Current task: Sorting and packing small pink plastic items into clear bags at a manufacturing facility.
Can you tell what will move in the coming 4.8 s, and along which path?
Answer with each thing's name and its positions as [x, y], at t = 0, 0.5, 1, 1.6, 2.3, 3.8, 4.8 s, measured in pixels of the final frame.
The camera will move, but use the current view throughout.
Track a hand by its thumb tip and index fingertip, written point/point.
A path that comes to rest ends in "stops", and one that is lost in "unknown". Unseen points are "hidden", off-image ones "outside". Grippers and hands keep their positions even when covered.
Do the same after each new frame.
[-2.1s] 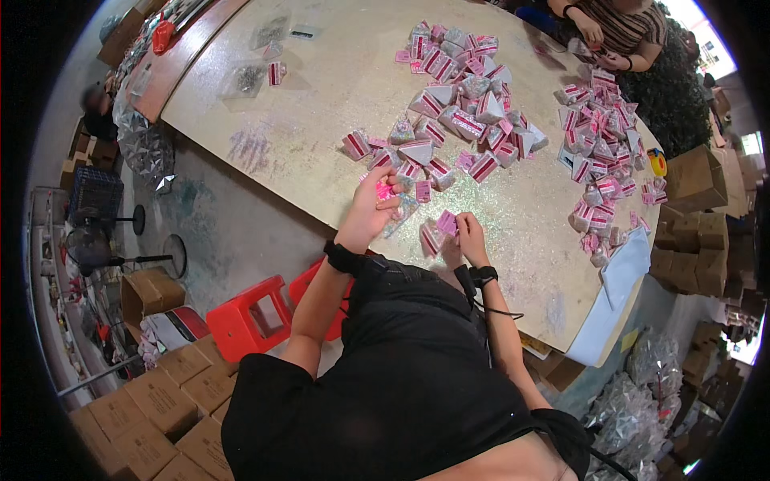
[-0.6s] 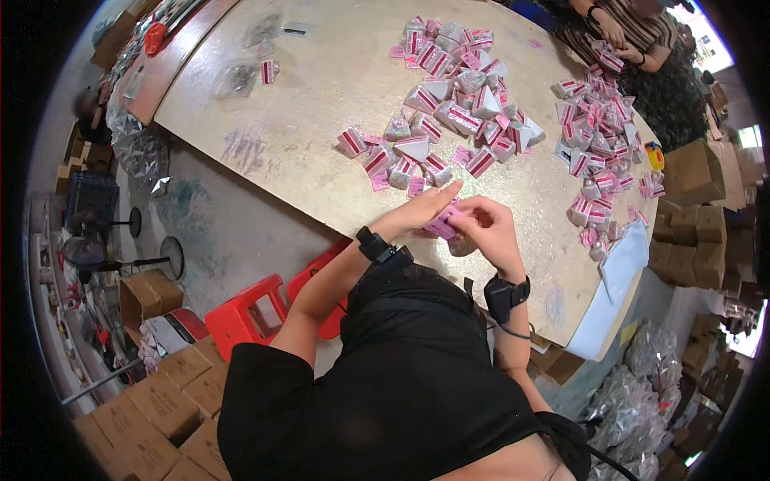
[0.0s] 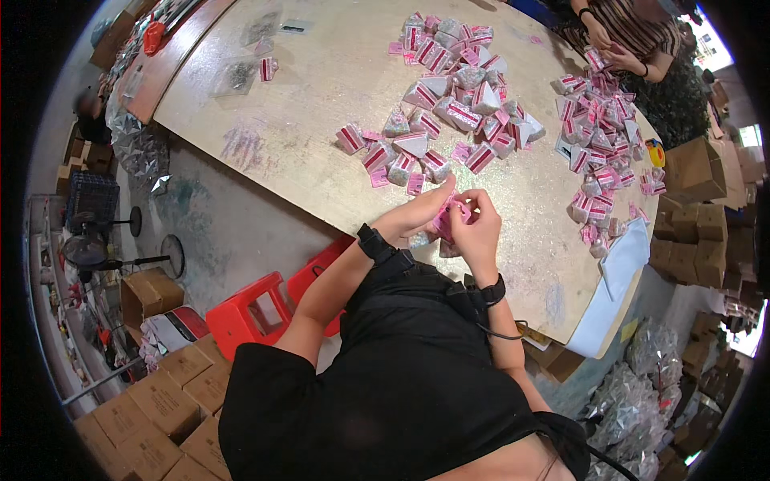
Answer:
bunch of sequin bags with pink tags: [423, 231] [397, 223] [383, 200] [380, 217] [428, 227] [460, 248] [518, 241]
triangular sequin bag with pink tag: [436, 165] [436, 165] [434, 174] [444, 229] [448, 252] hidden hidden
triangular sequin bag with pink tag: hidden hidden hidden [525, 219] [525, 219] [525, 219] [520, 269]
left hand: [448, 172]/[469, 202] [431, 204]/[420, 177] [388, 178]/[394, 180] [406, 204]/[402, 200] [457, 208]/[461, 201] [485, 235]/[482, 245] [536, 232]/[534, 234]
right hand: [458, 202]/[461, 199] [408, 194]/[410, 183] [435, 196]/[434, 180] [445, 226]/[447, 232] [453, 225]/[440, 234] [490, 226]/[497, 210] [529, 243]/[527, 240]

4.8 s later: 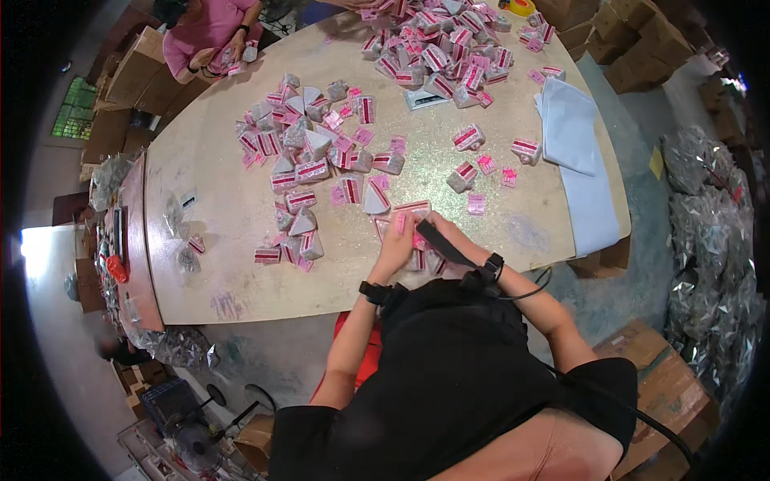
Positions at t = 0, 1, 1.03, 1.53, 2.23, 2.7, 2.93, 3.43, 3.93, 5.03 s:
bunch of sequin bags with pink tags: [407, 238] [405, 234] [410, 235] [421, 244] [409, 237] [387, 258] [401, 268] [394, 271] stops
triangular sequin bag with pink tag: [462, 177] [445, 257] [444, 258] hidden hidden hidden hidden hidden hidden hidden
triangular sequin bag with pink tag: [526, 150] [526, 150] [526, 150] [526, 150] [469, 175] [477, 272] [462, 320] [449, 318] [446, 315] [443, 309]
left hand: [415, 217]/[419, 218] [417, 214]/[425, 213] [420, 217]/[427, 214] [415, 213]/[421, 213] [431, 229]/[417, 231] [432, 300]/[410, 264] [449, 334]/[438, 281] [449, 299]/[446, 260] [446, 294]/[444, 254] [439, 285]/[437, 243]
right hand: [426, 226]/[425, 223] [436, 235]/[432, 231] [432, 235]/[428, 230] [495, 180]/[498, 171] [502, 178]/[498, 167] [497, 261]/[484, 250] [469, 300]/[442, 288] [457, 295]/[431, 283] [449, 286]/[423, 279] [441, 271]/[431, 272]

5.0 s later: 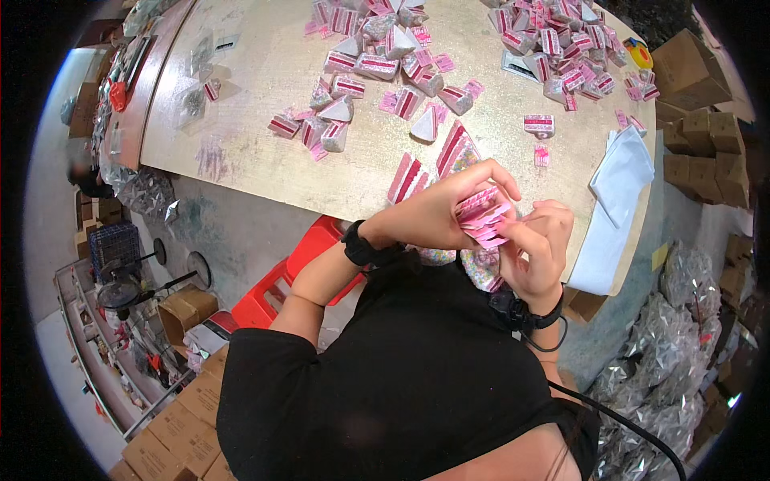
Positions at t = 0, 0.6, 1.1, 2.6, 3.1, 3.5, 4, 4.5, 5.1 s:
bunch of sequin bags with pink tags: [455, 204] [448, 188] [466, 185] [416, 153] [465, 191] [489, 204] [481, 216] [484, 208] [491, 201]
left hand: [491, 242]/[516, 200] [471, 206]/[485, 183] [456, 162]/[461, 165] [378, 102]/[391, 113] [423, 100]/[460, 139] [467, 119]/[494, 165] [501, 179]/[506, 187] [508, 185]/[499, 179] [510, 184]/[502, 175]
right hand: [498, 229]/[501, 226] [483, 219]/[473, 187] [460, 190]/[459, 163] [562, 201]/[560, 199] [555, 195]/[560, 183] [543, 216]/[543, 206] [523, 201]/[529, 180] [516, 224]/[519, 197] [515, 219]/[524, 194]

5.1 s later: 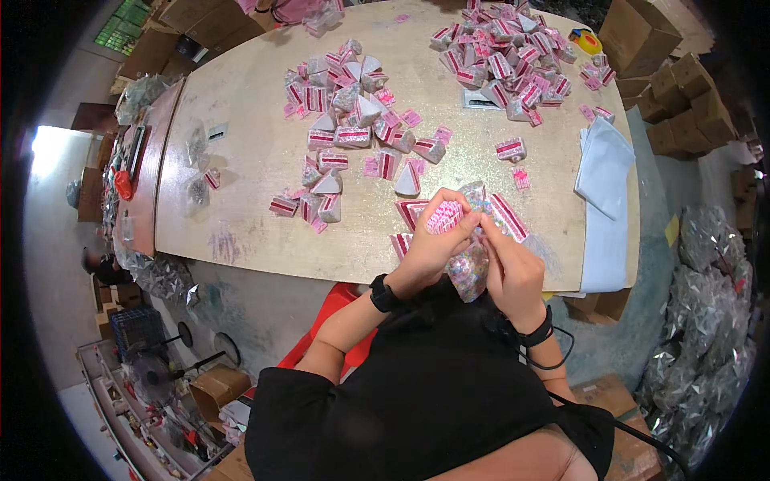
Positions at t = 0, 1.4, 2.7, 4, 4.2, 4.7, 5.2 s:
bunch of sequin bags with pink tags: [461, 234] [457, 240] [449, 248] [417, 232] [415, 232] [436, 236] [425, 203]
left hand: [474, 215]/[466, 209] [421, 184]/[458, 206] [474, 248]/[475, 259] [427, 221]/[425, 226] [426, 231]/[423, 231] [420, 233]/[420, 242] [440, 209]/[448, 196]
right hand: [489, 245]/[487, 220] [474, 229]/[478, 218] [469, 268]/[481, 260] [498, 257]/[499, 263] [482, 245]/[480, 234] [430, 218]/[427, 224] [442, 254]/[442, 265]

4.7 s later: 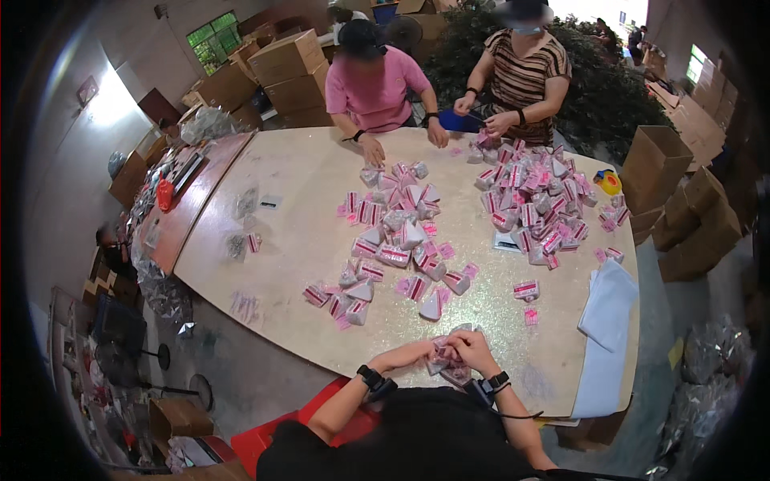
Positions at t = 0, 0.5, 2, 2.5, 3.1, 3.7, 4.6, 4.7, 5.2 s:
bunch of sequin bags with pink tags: [449, 356] [444, 327] [449, 346] [445, 340] [467, 363] [499, 244] hidden hidden hidden
triangular sequin bag with pink tag: [338, 304] [338, 304] [338, 304] [338, 304] [338, 304] [338, 304] [371, 296] [376, 298] [389, 300]
triangular sequin bag with pink tag: [357, 311] [357, 311] [357, 311] [357, 311] [357, 311] [352, 311] [382, 308] [394, 311] [394, 311]
triangular sequin bag with pink tag: [361, 290] [361, 290] [361, 290] [361, 290] [361, 290] [361, 290] [389, 278] stops
left hand: [436, 351]/[434, 358] [457, 335]/[465, 325] [458, 321]/[462, 319] [446, 320]/[443, 322] [389, 422]/[385, 425] [366, 338]/[358, 329] [346, 304]/[345, 305] [337, 297]/[335, 299] [374, 336]/[374, 312]
right hand: [448, 340]/[444, 345] [452, 371]/[449, 381] [468, 322]/[467, 320] [456, 330]/[456, 327] [486, 336]/[488, 337] [464, 359]/[465, 353] [399, 361]/[402, 360] [403, 361]/[407, 359] [384, 336]/[383, 321]

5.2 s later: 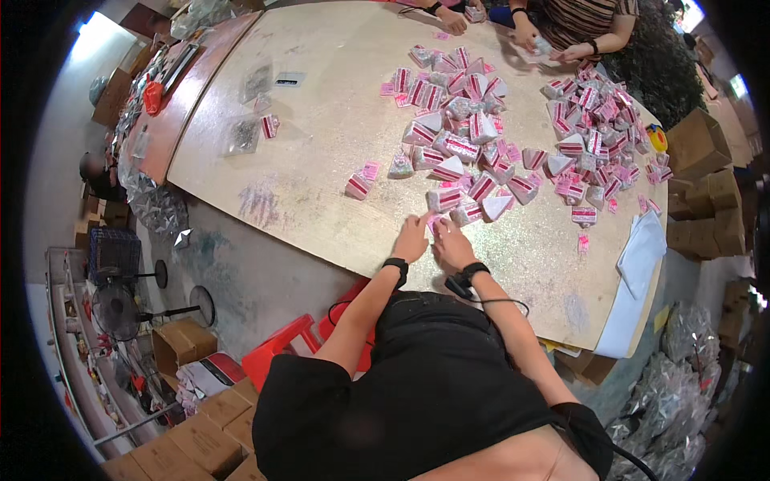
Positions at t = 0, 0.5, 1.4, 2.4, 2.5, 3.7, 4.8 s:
triangular sequin bag with pink tag: [444, 198] [443, 213] [438, 273] [456, 269] [453, 269] [418, 256] [434, 260]
triangular sequin bag with pink tag: [466, 214] [466, 214] [459, 229] [432, 244] [431, 244] hidden hidden
triangular sequin bag with pink tag: [497, 207] [497, 207] [497, 207] [497, 207] [497, 207] [446, 248] [428, 230]
left hand: [426, 239]/[429, 212] [432, 261]/[448, 240] [450, 245]/[452, 245] [464, 253]/[461, 251] [465, 257]/[462, 252] [440, 233]/[437, 243] [440, 240]/[440, 233]
right hand: [439, 241]/[439, 224] [449, 256]/[451, 252] [469, 222]/[467, 206] [472, 249]/[465, 240] [472, 247]/[466, 239] [441, 224]/[445, 222] [491, 176]/[505, 161]

